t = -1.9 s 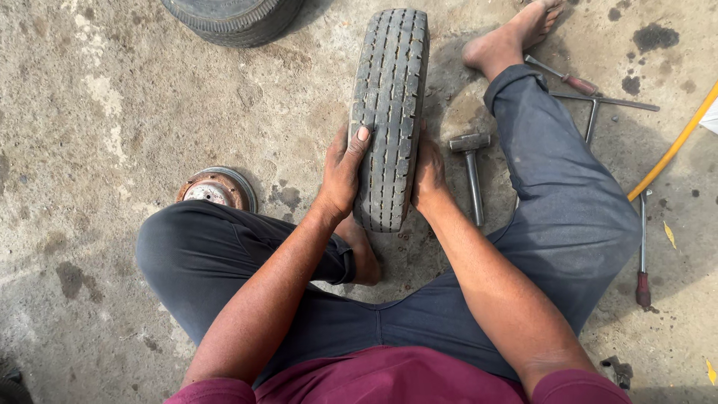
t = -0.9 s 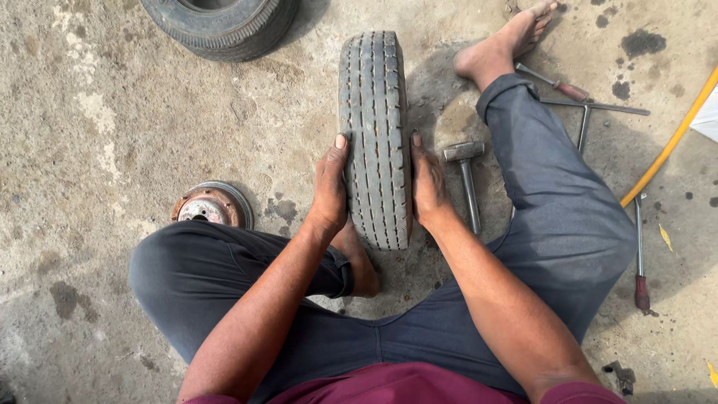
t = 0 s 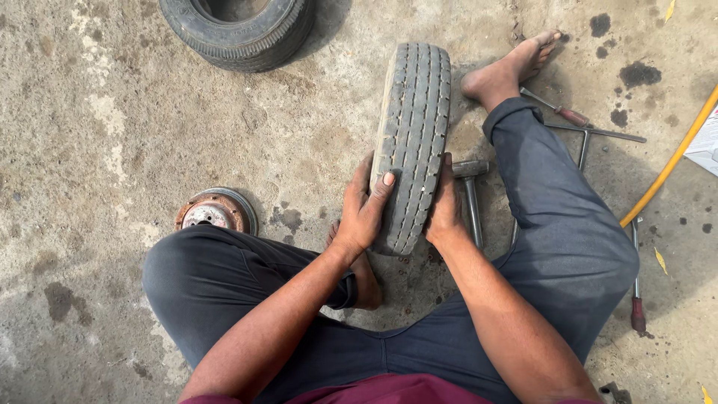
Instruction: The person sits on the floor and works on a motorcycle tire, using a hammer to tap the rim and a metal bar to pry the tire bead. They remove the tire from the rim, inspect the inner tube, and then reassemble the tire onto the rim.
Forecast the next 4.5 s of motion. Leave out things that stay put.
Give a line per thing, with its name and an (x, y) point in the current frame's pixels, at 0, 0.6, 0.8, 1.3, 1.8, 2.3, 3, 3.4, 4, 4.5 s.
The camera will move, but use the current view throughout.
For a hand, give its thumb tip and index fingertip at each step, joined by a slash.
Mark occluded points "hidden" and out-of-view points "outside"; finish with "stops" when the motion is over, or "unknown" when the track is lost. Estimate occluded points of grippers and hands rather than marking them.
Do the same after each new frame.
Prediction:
worn grey tire with rusty rim: (411, 146) (401, 149) (400, 145) (400, 163) (407, 156) (399, 151) (391, 172) (389, 163) (388, 159) (389, 166)
left hand: (390, 175)/(377, 148) (371, 164)/(372, 140) (366, 158)/(373, 141) (361, 153)/(369, 130) (374, 163)/(369, 135) (372, 163)/(364, 134) (358, 162)/(348, 135) (366, 165)/(351, 137) (362, 147)/(348, 129) (366, 150)/(352, 131)
right hand: (453, 156)/(412, 149) (446, 154)/(409, 151) (445, 157)/(409, 151) (446, 158)/(410, 156) (451, 151)/(416, 148) (443, 146)/(409, 149) (437, 143)/(408, 143) (437, 141)/(409, 138) (435, 134)/(405, 136) (440, 141)/(413, 137)

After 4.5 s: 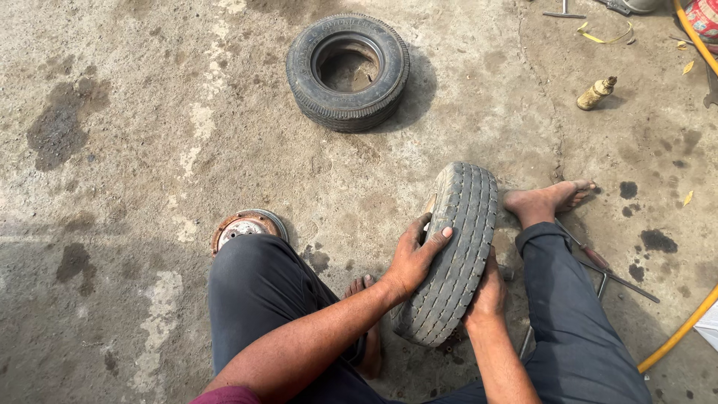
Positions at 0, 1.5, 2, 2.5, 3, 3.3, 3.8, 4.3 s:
worn grey tire with rusty rim: (449, 254) (454, 247) (459, 244) (460, 237) (457, 227) (462, 245) (459, 250) (455, 248)
left hand: (447, 232)/(429, 215) (448, 234)/(436, 209) (448, 232)/(443, 214) (448, 231)/(443, 214) (450, 236)/(441, 213) (450, 243)/(439, 215) (447, 240)/(441, 225) (444, 245)/(434, 219)
right hand: (496, 251)/(470, 240) (489, 259)/(458, 248) (483, 260)/(451, 255) (484, 262)/(456, 258) (487, 262)/(459, 252) (497, 263)/(464, 251) (498, 262)/(462, 255) (493, 262)/(458, 255)

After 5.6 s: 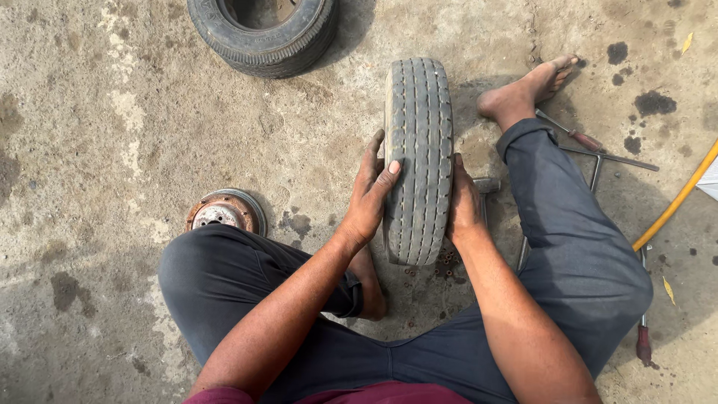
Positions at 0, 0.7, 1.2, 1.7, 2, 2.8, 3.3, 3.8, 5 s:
worn grey tire with rusty rim: (417, 160) (417, 160) (416, 173) (414, 155) (418, 160) (388, 137) (390, 147) (395, 145) (394, 143)
left hand: (391, 167)/(379, 139) (402, 163)/(387, 136) (400, 162)/(389, 141) (397, 154)/(381, 135) (396, 149)/(377, 125) (349, 111)/(338, 108) (384, 121)/(359, 109) (389, 117)/(366, 109) (387, 123)/(362, 105)
right hand: (461, 163)/(426, 162) (459, 169)/(424, 164) (461, 169)/(425, 162) (449, 170)/(419, 170) (458, 164)/(425, 160) (356, 236)/(384, 182) (379, 221)/(393, 179) (399, 200)/(408, 162) (409, 181)/(415, 147)

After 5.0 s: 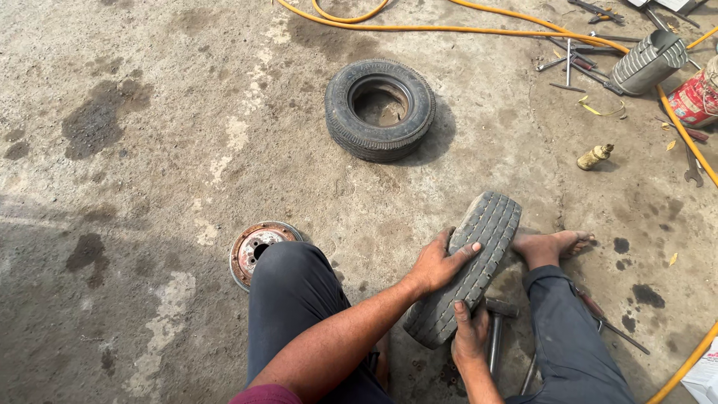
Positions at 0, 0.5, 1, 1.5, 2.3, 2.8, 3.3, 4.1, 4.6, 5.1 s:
worn grey tire with rusty rim: (463, 267) (467, 276) (465, 268) (467, 276) (465, 271) (466, 269) (483, 267) (486, 257) (483, 255) (484, 246)
dark black tire: (380, 109) (380, 109) (380, 109) (380, 109) (380, 109) (380, 109) (380, 109) (380, 109) (337, 154) (293, 199)
left hand: (477, 249)/(449, 228) (483, 263)/(458, 232) (474, 250)/(450, 231) (481, 259)/(458, 235) (475, 252)/(455, 235) (464, 238)/(445, 228) (491, 259)/(459, 229) (369, 160)/(372, 157) unknown
right hand: (465, 302)/(469, 279) (467, 303)/(473, 282) (452, 307)/(465, 280) (491, 304)/(476, 284) (492, 302)/(468, 282) (440, 308)/(453, 289) (487, 307)/(485, 283) (527, 299)/(514, 277) (532, 299)/(523, 294) (520, 257)/(520, 248)

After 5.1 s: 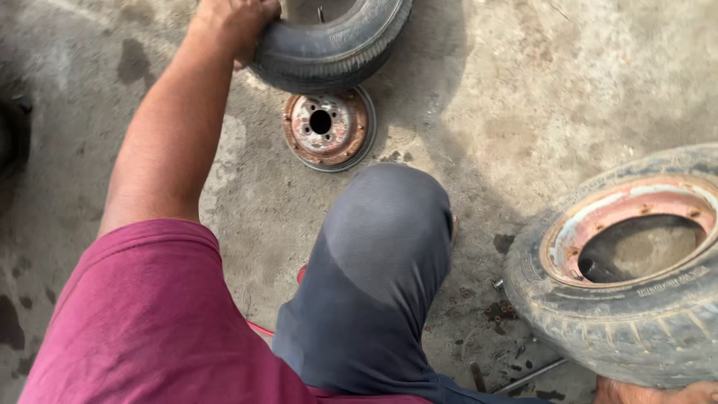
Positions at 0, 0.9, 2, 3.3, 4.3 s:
worn grey tire with rusty rim: (634, 260) (560, 304) (575, 310) (514, 384) (449, 317)
dark black tire: (328, 28) (119, 340) stops
rusty wheel hub drum: (328, 126) (328, 126) (375, 149) outside hidden
left hand: (238, 75)/(257, 15) (232, 235)/(216, 227) (375, 192)/(363, 176) outside (521, 236)/(493, 206)
right hand: (704, 364)/(707, 290) outside/(617, 329) outside/(639, 360) outside/(550, 359) (554, 391)/(579, 355)

